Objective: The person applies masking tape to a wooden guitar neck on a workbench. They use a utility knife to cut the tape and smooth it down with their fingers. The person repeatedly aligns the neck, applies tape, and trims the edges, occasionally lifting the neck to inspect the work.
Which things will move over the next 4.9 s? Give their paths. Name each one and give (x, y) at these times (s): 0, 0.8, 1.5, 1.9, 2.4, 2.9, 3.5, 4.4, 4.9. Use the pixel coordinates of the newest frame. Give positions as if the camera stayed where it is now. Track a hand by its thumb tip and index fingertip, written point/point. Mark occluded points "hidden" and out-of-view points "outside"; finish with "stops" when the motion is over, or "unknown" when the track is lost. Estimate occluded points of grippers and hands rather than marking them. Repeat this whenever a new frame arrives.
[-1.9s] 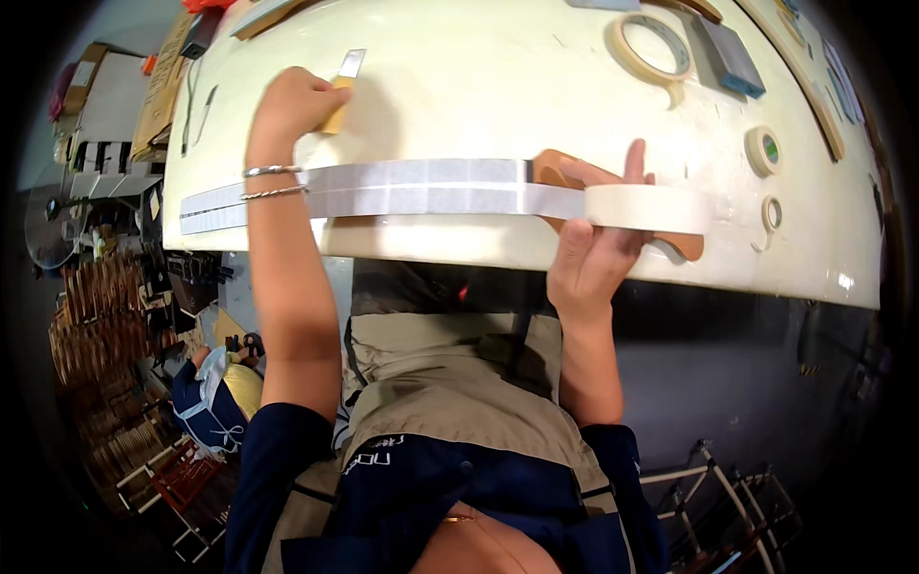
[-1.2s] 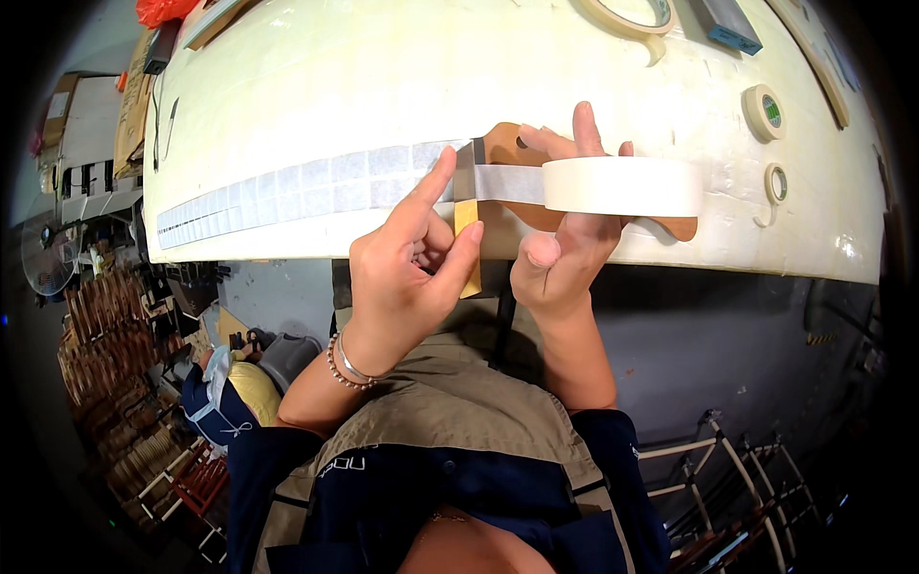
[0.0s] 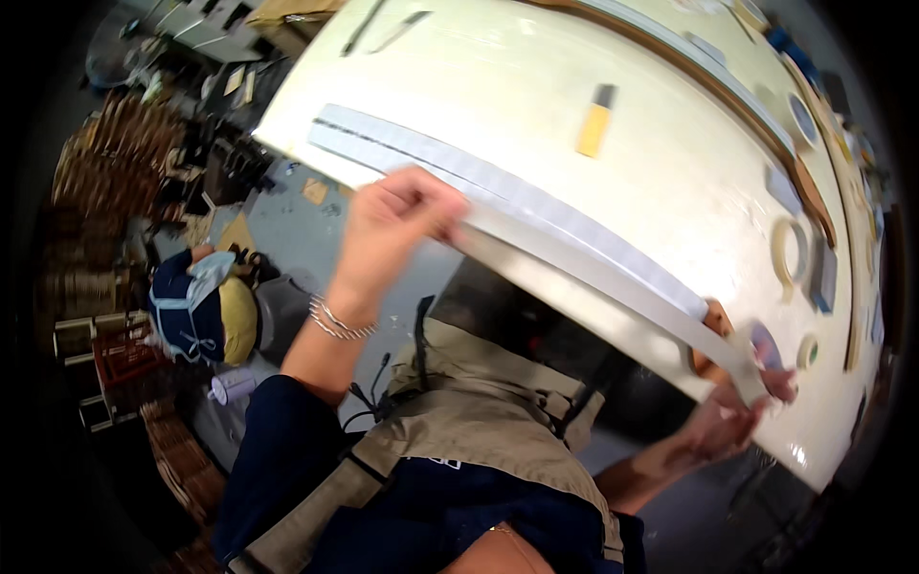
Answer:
wooden guitar neck with taped fretboard: (553, 222) (553, 222) (553, 222) (553, 222) (553, 222) (553, 222) (558, 220) (502, 285) (534, 171)
wide white masking tape roll: (757, 359) (744, 337) (719, 326) (709, 319) (704, 313) (595, 471) (707, 150) stops
utility blade with yellow handle: (596, 121) (596, 121) (596, 121) (596, 121) (547, 196) (538, 268) (419, 104) stops
left hand: (459, 213)/(455, 212) (311, 131)/(299, 109) (337, 181)/(322, 118) (597, 234)/(582, 170) (559, 181)/(551, 144) (546, 258)/(552, 216) (600, 235)/(639, 181) (358, 177)/(381, 164) outside
right hand: (758, 383)/(773, 355) (708, 302)/(729, 284) (683, 287)/(725, 267) (670, 283)/(738, 257) (670, 280)/(709, 246) (557, 389)/(564, 377) (671, 297)/(712, 263) (612, 445)/(637, 447) (560, 425)/(576, 397)

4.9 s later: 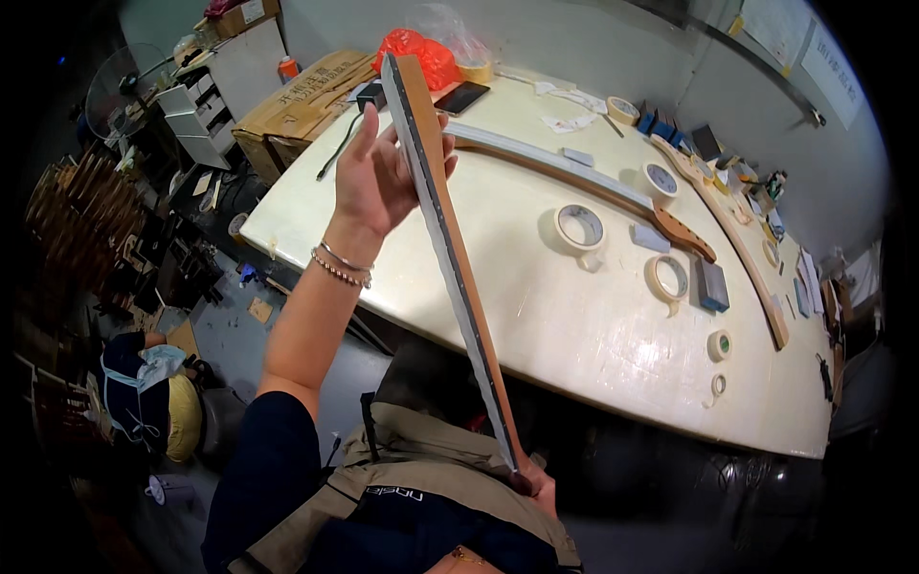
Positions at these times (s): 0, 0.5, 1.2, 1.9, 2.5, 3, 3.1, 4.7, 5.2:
wooden guitar neck with taped fretboard: (459, 280) (454, 273) (477, 246) (478, 238) (380, 335) (387, 322) (423, 339) (553, 319) (563, 302)
small thin masking tape roll: (718, 385) (718, 385) (718, 385) (718, 385) (718, 385) (718, 371) (718, 370) (647, 356) (677, 366)
left hand: (376, 108)/(439, 120) (414, 101)/(442, 108) (360, 53)/(431, 55) (475, 277)/(495, 257) (361, 345)/(380, 331) (307, 279)/(390, 250) (367, 300)/(444, 276) (560, 350)/(545, 332) (589, 294)/(549, 218)
right hand: (507, 484)/(517, 458) (502, 463)/(515, 435) (530, 454)/(522, 444) (496, 432)/(494, 433) (518, 440)/(544, 417) (720, 373)/(720, 382) (715, 368)/(720, 377) (580, 333)/(641, 299) (594, 338)/(674, 313)

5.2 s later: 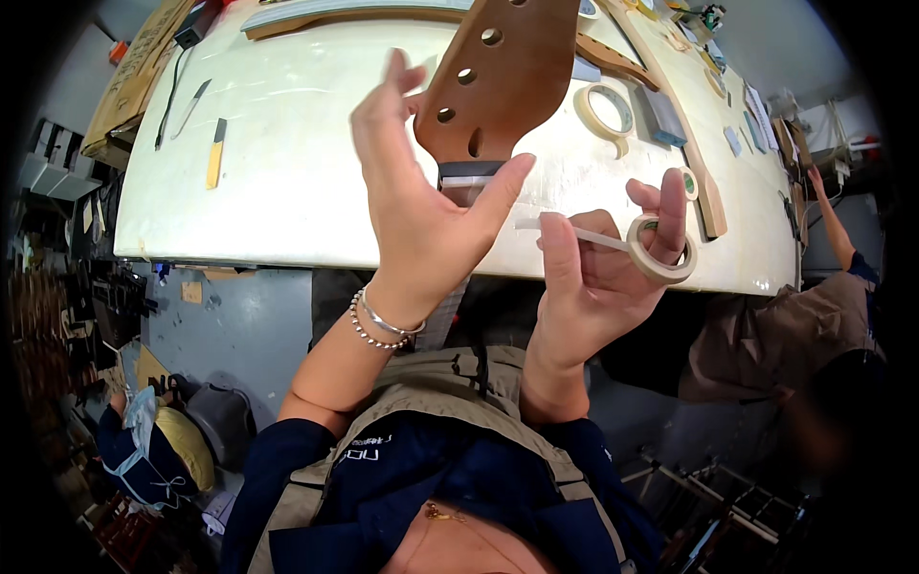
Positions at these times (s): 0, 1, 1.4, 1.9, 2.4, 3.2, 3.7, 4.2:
wooden guitar neck with taped fretboard: (471, 184) (443, 202) (459, 198) (461, 198) (459, 201) (453, 187) stops
utility blade with yellow handle: (215, 154) (215, 154) (215, 154) (215, 154) (215, 154) (256, 146) (467, 247) (467, 250)
small thin masking tape roll: (662, 248) (593, 175) (640, 219) (633, 184) (610, 180) (619, 183) (612, 180) (622, 188)
left hand: (509, 162)/(411, 67) (422, 174)/(420, 80) (438, 173)/(418, 78) (433, 177)/(412, 86) (456, 167)/(417, 82) (244, 137)/(243, 139) (462, 219)/(449, 220) (462, 214)/(447, 223)
right hand: (533, 226)/(646, 173) (459, 179)/(484, 155) (546, 178)/(673, 152) (563, 160)/(665, 142) (554, 162)/(584, 144) (533, 163)/(631, 127) (523, 162)/(622, 120) (529, 164)/(628, 126)

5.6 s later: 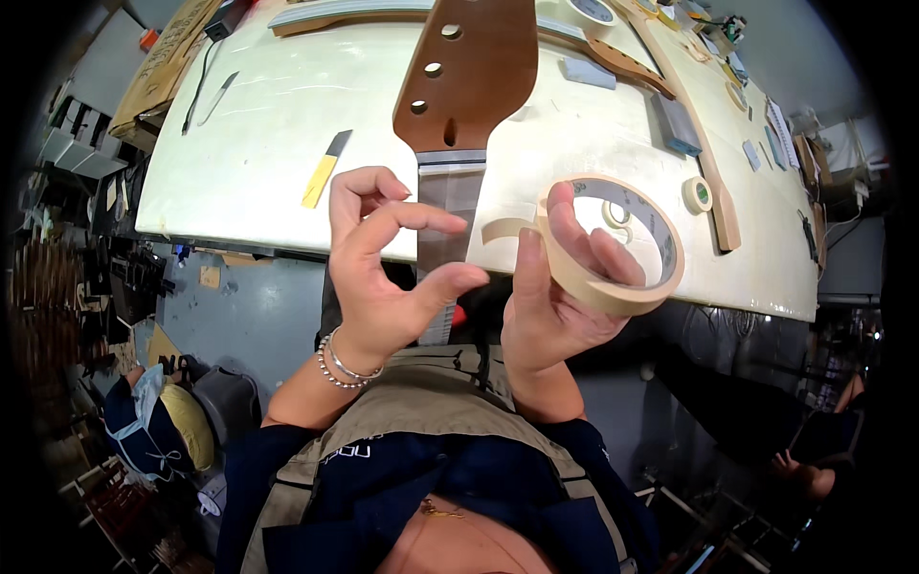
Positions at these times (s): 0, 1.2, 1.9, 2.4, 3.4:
utility blade with yellow handle: (326, 168) (326, 168) (326, 168) (334, 156) (467, 231)
medium-width beige masking tape roll: (610, 244) (631, 192) (593, 173) (585, 173) (601, 183)
left hand: (481, 266)/(448, 233) (442, 181)/(430, 200) (467, 163)/(385, 102) (335, 162)/(317, 161) (449, 191)/(438, 201)
right hand: (518, 232)/(587, 209) (551, 153)/(591, 104) (522, 153)/(550, 99) (511, 153)/(536, 99) (514, 155)/(537, 109)

